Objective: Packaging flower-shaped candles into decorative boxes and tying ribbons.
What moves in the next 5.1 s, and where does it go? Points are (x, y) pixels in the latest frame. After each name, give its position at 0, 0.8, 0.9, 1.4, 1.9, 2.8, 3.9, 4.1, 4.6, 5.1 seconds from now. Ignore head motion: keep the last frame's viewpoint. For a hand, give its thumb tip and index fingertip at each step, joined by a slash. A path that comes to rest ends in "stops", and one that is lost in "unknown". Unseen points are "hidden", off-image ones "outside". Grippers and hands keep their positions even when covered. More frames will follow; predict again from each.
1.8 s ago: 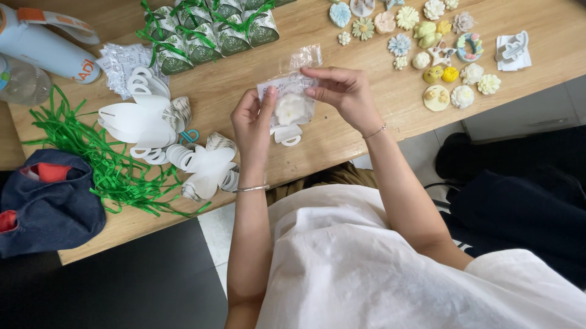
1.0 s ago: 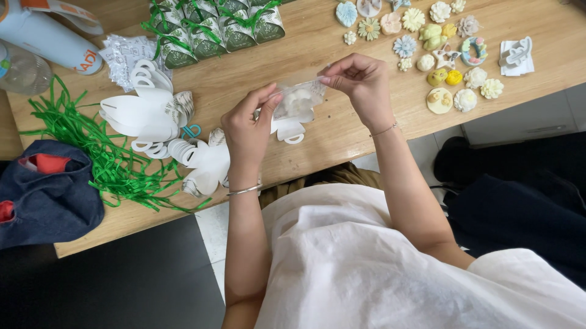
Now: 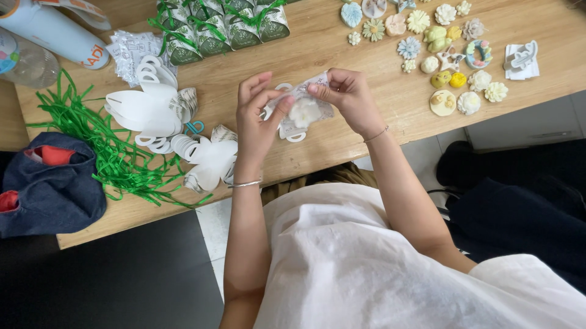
white flower candle in clear plastic bag: (303, 107) (305, 106) (304, 105) (299, 116) (302, 141) (311, 97) (288, 109) (288, 107) hidden hidden
green and white folding gift box: (289, 128) (289, 128) (289, 128) (289, 128) (289, 128) (289, 128) (279, 111) (284, 110) (279, 103) (272, 101)
left hand: (293, 103)/(287, 94) (296, 105)/(288, 82) (315, 125)/(298, 84) (305, 124)/(293, 101) (300, 142)/(291, 132) (258, 98)/(246, 95) (288, 118)/(281, 98) (291, 116)/(282, 97) (286, 111)/(285, 99) (275, 121)/(266, 101)
right hand: (311, 88)/(322, 97) (318, 81)/(324, 89) (317, 78)/(321, 85) (315, 98)/(316, 96) (318, 152)/(316, 133) (317, 86)/(312, 84) (285, 144)/(293, 108) (298, 147)/(292, 131) (291, 110)/(290, 106) (289, 104)/(291, 100)

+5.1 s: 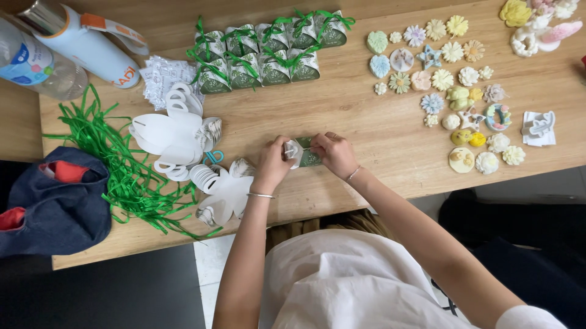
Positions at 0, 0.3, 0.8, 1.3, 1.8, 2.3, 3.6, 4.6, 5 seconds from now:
green and white folding gift box: (304, 153) (305, 148) (312, 149) (315, 150) (314, 152) (307, 156) (305, 151) (311, 135) (311, 135)
left hand: (295, 161)/(289, 141) (312, 157)/(297, 134) (318, 156)/(310, 134) (321, 158)/(314, 136) (308, 152)/(307, 147) (314, 162)/(310, 145) (166, 187)/(158, 184) (145, 168)/(147, 176) (136, 170)/(120, 167)
right hand: (312, 148)/(315, 145) (312, 146)/(312, 139) (317, 147)/(316, 135) (327, 153)/(326, 144) (321, 158)/(319, 145) (310, 156)/(308, 150) (312, 150)/(309, 147) (319, 167)/(311, 164) (310, 167)/(304, 165)

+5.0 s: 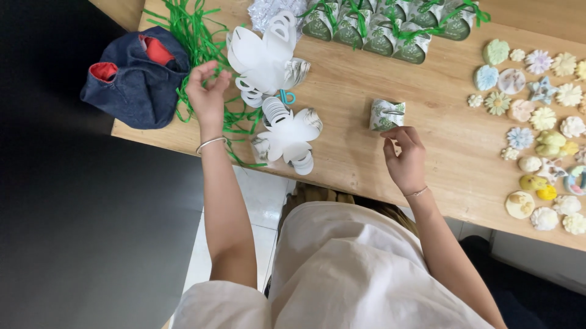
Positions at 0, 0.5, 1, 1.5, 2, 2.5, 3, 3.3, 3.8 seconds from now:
green and white folding gift box: (387, 115) (387, 115) (387, 115) (394, 124) (401, 125) (419, 125) stops
green ribbon: hidden (323, 148) (411, 173) (397, 122) (394, 143) (396, 118) (412, 118) (414, 115) (426, 120)
left hand: (226, 73)/(214, 64) (341, 168)/(343, 138) (406, 151)/(413, 139) (391, 113)/(397, 110) (389, 122)/(390, 117) (361, 95)/(357, 99) (403, 104)/(401, 93) (407, 108)/(405, 99) (420, 121)/(426, 116)
right hand: (388, 140)/(384, 135) (368, 152)/(377, 129) (410, 158)/(402, 158) (405, 125)/(400, 129) (397, 126)/(392, 126) (426, 138)/(422, 133) (446, 139)/(435, 126) (438, 131)/(432, 112) (437, 111)/(442, 101)

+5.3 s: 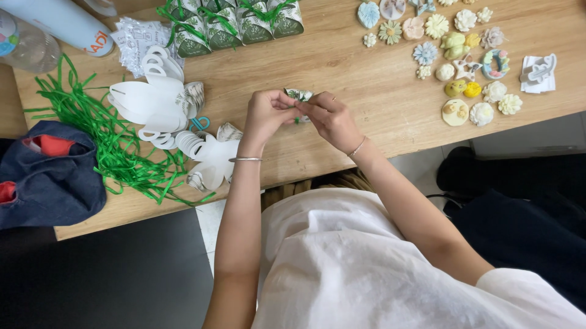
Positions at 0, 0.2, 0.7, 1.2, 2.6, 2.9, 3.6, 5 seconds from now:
green and white folding gift box: (298, 104) (298, 104) (298, 104) (298, 104) (298, 104) (298, 111) (302, 123) (302, 123)
left hand: (300, 108)/(295, 106) (302, 114)/(294, 111) (291, 103)/(293, 103) (290, 107)/(290, 104) (285, 116)/(276, 95) (293, 104)/(295, 99) (293, 114)/(291, 112) (297, 106)/(295, 103)
right hand: (308, 115)/(297, 104) (308, 115)/(302, 108) (318, 105)/(321, 98) (306, 102)/(307, 100) (327, 97)/(332, 82) (301, 119)/(305, 112) (314, 110)/(318, 107) (305, 104)/(301, 100)

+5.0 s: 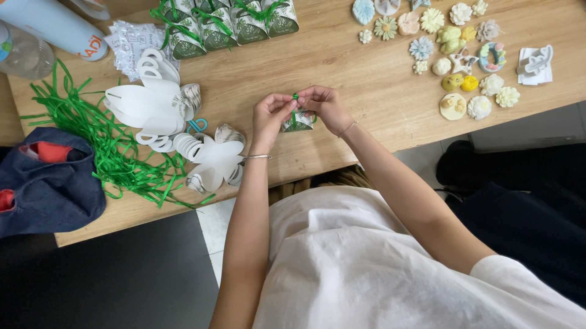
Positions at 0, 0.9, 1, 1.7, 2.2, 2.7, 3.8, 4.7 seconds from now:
green and white folding gift box: (298, 119) (298, 119) (298, 119) (298, 119) (298, 119) (298, 119) (297, 118) (389, 54)
green ribbon: (295, 102) (295, 106) (294, 105) (298, 107) (298, 108) (296, 110) (299, 113) (367, 41)
left hand: (293, 102)/(292, 99) (296, 107)/(292, 100) (293, 106)/(288, 101) (293, 108)/(291, 105) (292, 109)/(295, 111) (286, 112)/(282, 112) (298, 143)/(276, 98) (361, 79)/(351, 60)
right hand: (302, 99)/(298, 96) (300, 107)/(299, 97) (297, 108)/(298, 97) (303, 107)/(299, 98) (302, 114)/(303, 108) (314, 104)/(317, 99) (320, 132)/(312, 95) (399, 69)/(382, 58)

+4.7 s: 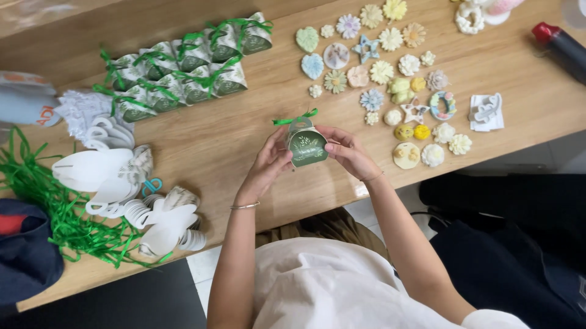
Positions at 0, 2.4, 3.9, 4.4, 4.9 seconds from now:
green and white folding gift box: (306, 144) outside outside outside outside
green ribbon: (296, 119) outside outside outside outside
left hand: (291, 156)/(287, 131) outside (575, 328)/(585, 323) (584, 309)/outside outside

